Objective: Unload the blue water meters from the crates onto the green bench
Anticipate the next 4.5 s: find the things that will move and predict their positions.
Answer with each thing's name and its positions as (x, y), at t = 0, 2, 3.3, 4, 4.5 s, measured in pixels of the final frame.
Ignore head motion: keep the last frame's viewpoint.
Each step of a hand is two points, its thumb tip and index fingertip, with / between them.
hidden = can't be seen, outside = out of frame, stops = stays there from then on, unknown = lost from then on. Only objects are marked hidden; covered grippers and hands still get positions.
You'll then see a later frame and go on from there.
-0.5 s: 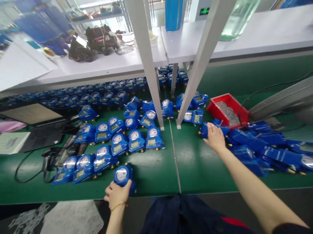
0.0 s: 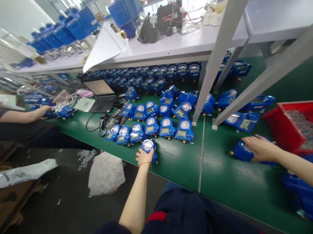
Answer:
blue water meter: (249, 150) (168, 146) stops
blue water meter: (301, 192) (233, 162) (185, 157) (190, 158) (190, 158)
blue water meter: outside outside (203, 154) (210, 154) (210, 154)
left hand: (152, 149)/(142, 151) (248, 171)/(221, 155) (194, 169)/(181, 155) outside outside/(312, 180)
right hand: (245, 155)/(239, 143) (288, 188)/(283, 167) (203, 153)/(205, 150) outside outside

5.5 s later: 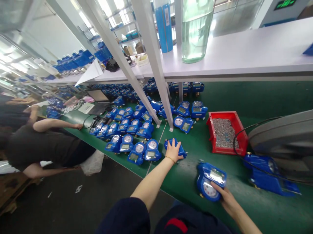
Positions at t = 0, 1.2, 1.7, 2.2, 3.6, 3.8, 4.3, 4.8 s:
blue water meter: (175, 148) (167, 129) (167, 129) (167, 129) hidden hidden hidden hidden
blue water meter: (211, 181) (187, 153) (173, 135) (171, 135) hidden hidden hidden hidden
blue water meter: (267, 174) (267, 174) (240, 183) (217, 191) hidden hidden hidden hidden
left hand: (182, 158)/(180, 142) (184, 160)/(183, 146) (179, 140)/(168, 130) (167, 166)/(163, 158) outside unknown
right hand: (211, 181)/(209, 179) (245, 178)/(259, 182) unknown

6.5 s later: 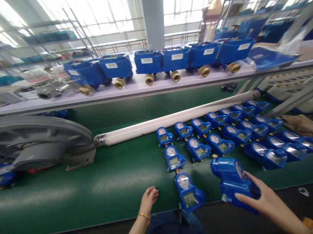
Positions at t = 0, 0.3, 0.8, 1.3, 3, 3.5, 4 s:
blue water meter: hidden (152, 162) (144, 145) (145, 143) (145, 138) stops
left hand: (155, 188)/(155, 188) (141, 168)/(143, 168) (143, 145)/(144, 149) (143, 142)/(144, 146) (240, 180)/(236, 176) (217, 148)/(215, 150) (212, 149)/(211, 149)

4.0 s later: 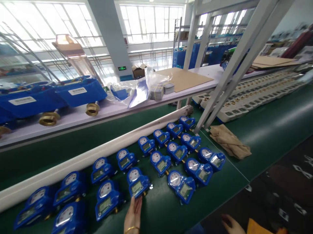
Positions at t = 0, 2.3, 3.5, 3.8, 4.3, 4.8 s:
left hand: (133, 197)/(135, 196) (177, 188)/(171, 185) stops

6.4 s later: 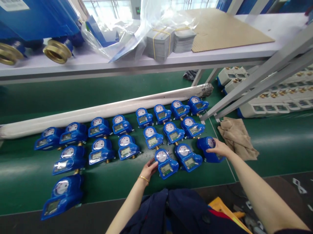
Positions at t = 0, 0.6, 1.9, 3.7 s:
blue water meter: (198, 105) (198, 105) (198, 105) (194, 97)
left hand: (158, 161)/(155, 159) (158, 162)/(156, 160) (140, 167)/(149, 169) (146, 173)/(148, 180)
right hand: (207, 149)/(211, 139) (201, 151)/(208, 139) (200, 150)/(206, 141) (193, 106)/(195, 95)

